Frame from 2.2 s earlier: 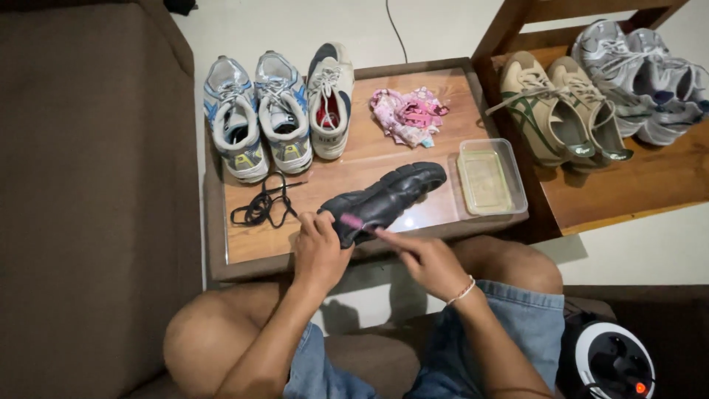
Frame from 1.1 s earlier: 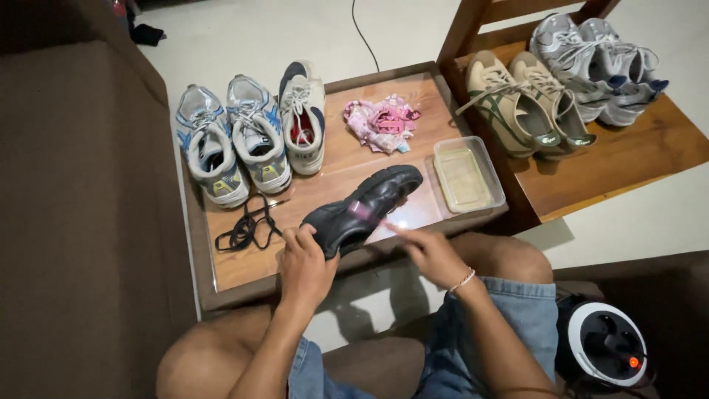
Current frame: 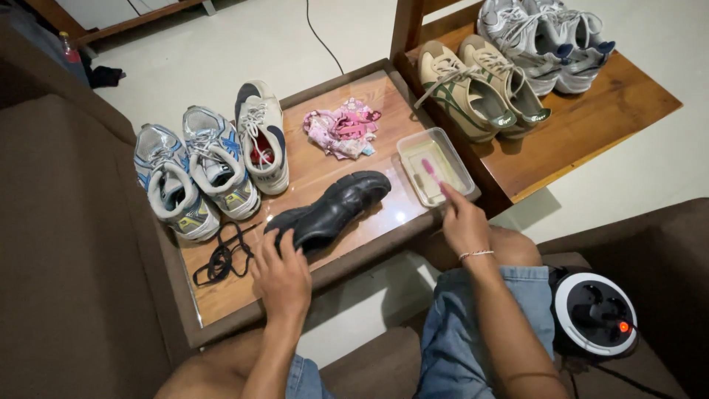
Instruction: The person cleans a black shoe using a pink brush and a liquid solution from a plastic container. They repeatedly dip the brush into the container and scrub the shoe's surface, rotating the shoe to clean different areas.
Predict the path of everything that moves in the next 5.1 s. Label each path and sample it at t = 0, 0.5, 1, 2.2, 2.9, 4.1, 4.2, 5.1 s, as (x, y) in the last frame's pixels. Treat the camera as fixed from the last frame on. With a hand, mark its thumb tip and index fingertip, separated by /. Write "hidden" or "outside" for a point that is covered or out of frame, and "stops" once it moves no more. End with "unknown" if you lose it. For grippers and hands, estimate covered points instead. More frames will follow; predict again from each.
black leather shoe: (328, 212) (326, 205) (329, 226) (332, 228) (335, 224) (333, 224) (332, 226) (341, 229)
pink toothbrush: (440, 183) (442, 178) (361, 234) (345, 262) (452, 178) (381, 215) (385, 206) (410, 193)
left hand: (297, 251)/(288, 233) (303, 250)/(300, 242) (292, 253)/(299, 261) (297, 253)/(300, 270) (314, 257)/(305, 262) (312, 249)/(306, 257) (310, 251)/(305, 260) (321, 263)/(301, 272)
right hand: (450, 209)/(440, 183) (453, 205)/(444, 178) (389, 249)/(366, 231) (372, 268)/(346, 261) (463, 204)/(453, 180) (404, 230)/(390, 219) (407, 223)/(391, 209) (432, 215)/(410, 191)

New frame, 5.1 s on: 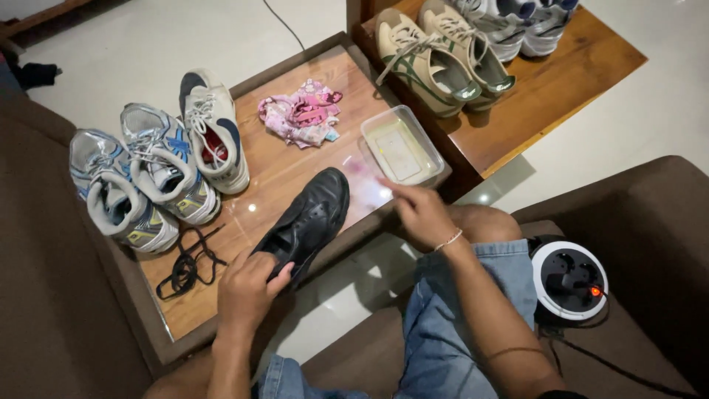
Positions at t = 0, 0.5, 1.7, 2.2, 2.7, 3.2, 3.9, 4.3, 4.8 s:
pink toothbrush: (377, 178) (357, 189) (427, 144) (414, 156) (360, 207) (358, 226) (411, 167) (352, 213) (353, 226)
left hand: (289, 263)/(269, 275) (295, 266)/(279, 270) (289, 258)/(268, 279) (278, 250)/(275, 248) (282, 254)/(281, 254) (281, 249)/(280, 256) (276, 249)/(277, 255) stops
right hand: (402, 200)/(376, 177) (382, 209)/(361, 190) (439, 171)/(431, 146) (430, 185)/(417, 157) (390, 219)/(363, 206) (381, 235)/(356, 222) (425, 192)/(411, 165) (383, 227)/(360, 213) (378, 236)/(354, 225)

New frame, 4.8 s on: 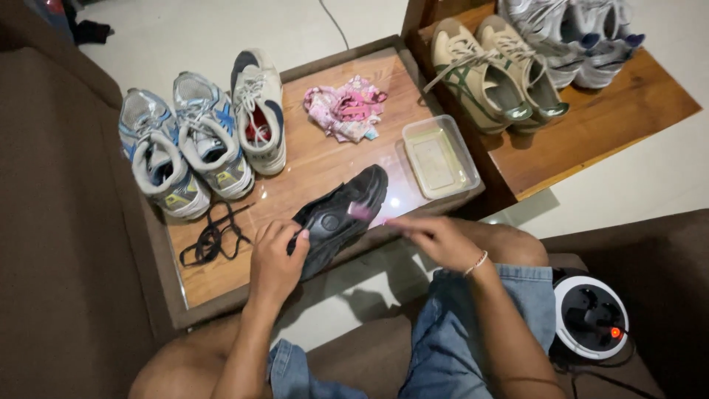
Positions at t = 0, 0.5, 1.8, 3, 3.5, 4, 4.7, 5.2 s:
black leather shoe: (336, 218) (336, 215) (336, 218) (344, 221) (321, 203) (319, 211) stops
pink toothbrush: (383, 221) (444, 173) (383, 224) (402, 196) (448, 170) (411, 177) (366, 195) (369, 188)
left hand: (305, 229)/(302, 236) (304, 228)/(302, 236) (304, 228)/(303, 234) (328, 241)/(303, 249) (311, 234)/(296, 238) (274, 225)/(260, 206) (278, 226)/(282, 208) (281, 227)/(281, 210)
right hand: (406, 235)/(385, 220) (456, 206)/(445, 175) (409, 236)/(387, 222) (417, 218)/(399, 197) (461, 197)/(451, 172) (427, 207)/(416, 182) (384, 221)/(367, 194) (390, 216)/(373, 188)

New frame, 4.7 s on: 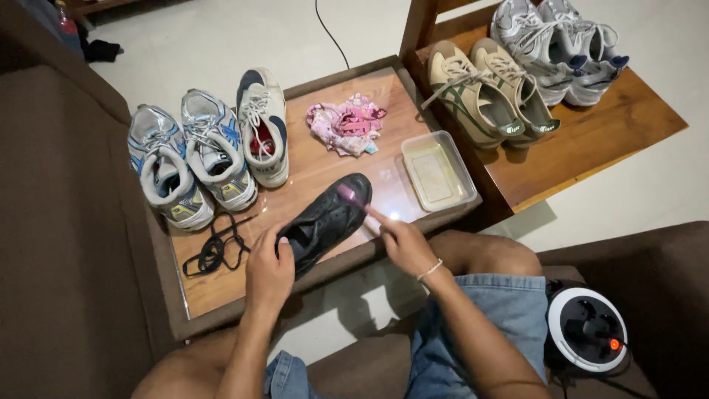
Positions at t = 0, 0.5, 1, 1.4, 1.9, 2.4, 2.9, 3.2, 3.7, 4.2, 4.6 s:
pink toothbrush: (367, 208) (370, 202) (370, 203) (365, 213) (366, 209) (364, 213) (443, 183) (373, 220) (378, 203) (371, 207) (370, 201)
left hand: (281, 238)/(285, 221) (283, 239)/(284, 223) (283, 238)/(285, 222) (282, 239)/(285, 221) (283, 239)/(287, 221) (280, 243)/(284, 222) (298, 238)/(287, 235) (323, 248)/(310, 242) (317, 250)/(315, 227) (313, 248)/(315, 223) (315, 245)/(317, 219)
right hand: (384, 234)/(368, 208) (390, 229)/(373, 202) (392, 231)/(373, 206) (388, 234)/(369, 214) (389, 234)/(371, 208) (388, 240)/(370, 214) (450, 213)/(448, 184) (398, 243)/(379, 222) (396, 228)/(381, 204) (390, 227)/(370, 207) (394, 225)/(375, 202)

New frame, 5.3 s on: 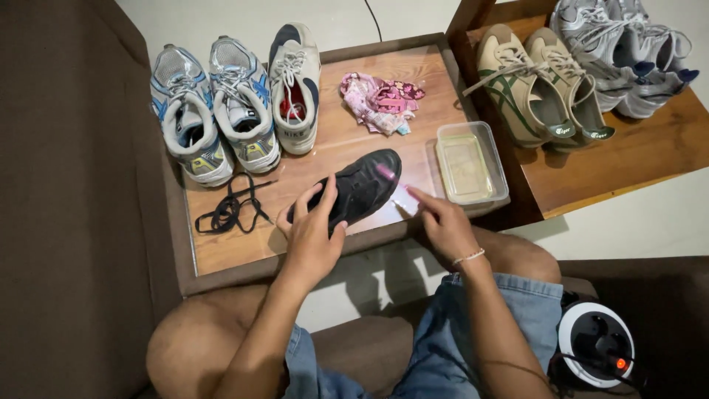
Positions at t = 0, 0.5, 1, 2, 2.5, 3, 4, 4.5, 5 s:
pink toothbrush: (404, 186) (411, 189) (429, 188) (480, 169) (403, 202) (489, 169) (407, 186) (382, 220) (378, 207)
left hand: (341, 223)/(330, 174) (344, 215)/(330, 211) (320, 204)/(310, 228) (323, 205)/(313, 227) (323, 205)/(312, 226) (320, 205)/(310, 227) (320, 204)/(311, 223) (323, 204)/(315, 224) (304, 204)/(306, 205)
right hand: (424, 214)/(408, 188) (429, 220)/(417, 193) (443, 215)/(433, 195) (485, 202)/(482, 174) (424, 226)/(408, 208) (497, 201)/(492, 172) (428, 218)/(412, 192) (411, 239)/(389, 223) (403, 238)/(382, 211)

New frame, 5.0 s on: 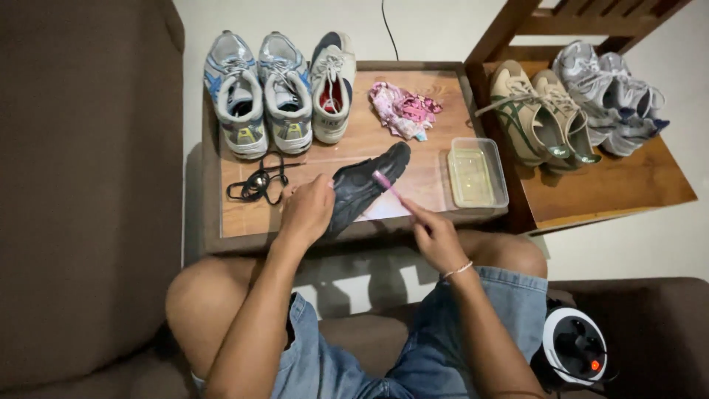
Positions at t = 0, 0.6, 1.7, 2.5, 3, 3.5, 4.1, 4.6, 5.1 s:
black leather shoe: (360, 188) (361, 190) (368, 192) (387, 205) (380, 204) (378, 205) (374, 173) (379, 198) (381, 202)
pink toothbrush: (397, 195) (383, 198) (380, 220) (488, 186) (422, 200) (424, 188) (442, 181) (392, 213) (418, 200)
left hand: (330, 185)/(329, 188) (328, 207)/(337, 190) (341, 215)/(346, 198) (335, 194)/(327, 182) (357, 221)/(357, 198) (355, 222)/(335, 207) (348, 204)/(348, 174) (357, 225)/(350, 214) (362, 221)/(353, 224)
right hand: (415, 226)/(400, 198) (402, 228)/(386, 199) (405, 241)/(387, 221) (490, 215)/(490, 188) (438, 230)/(427, 202) (437, 214)/(423, 187) (454, 211)/(447, 183) (411, 238)/(395, 219) (430, 234)/(420, 207)

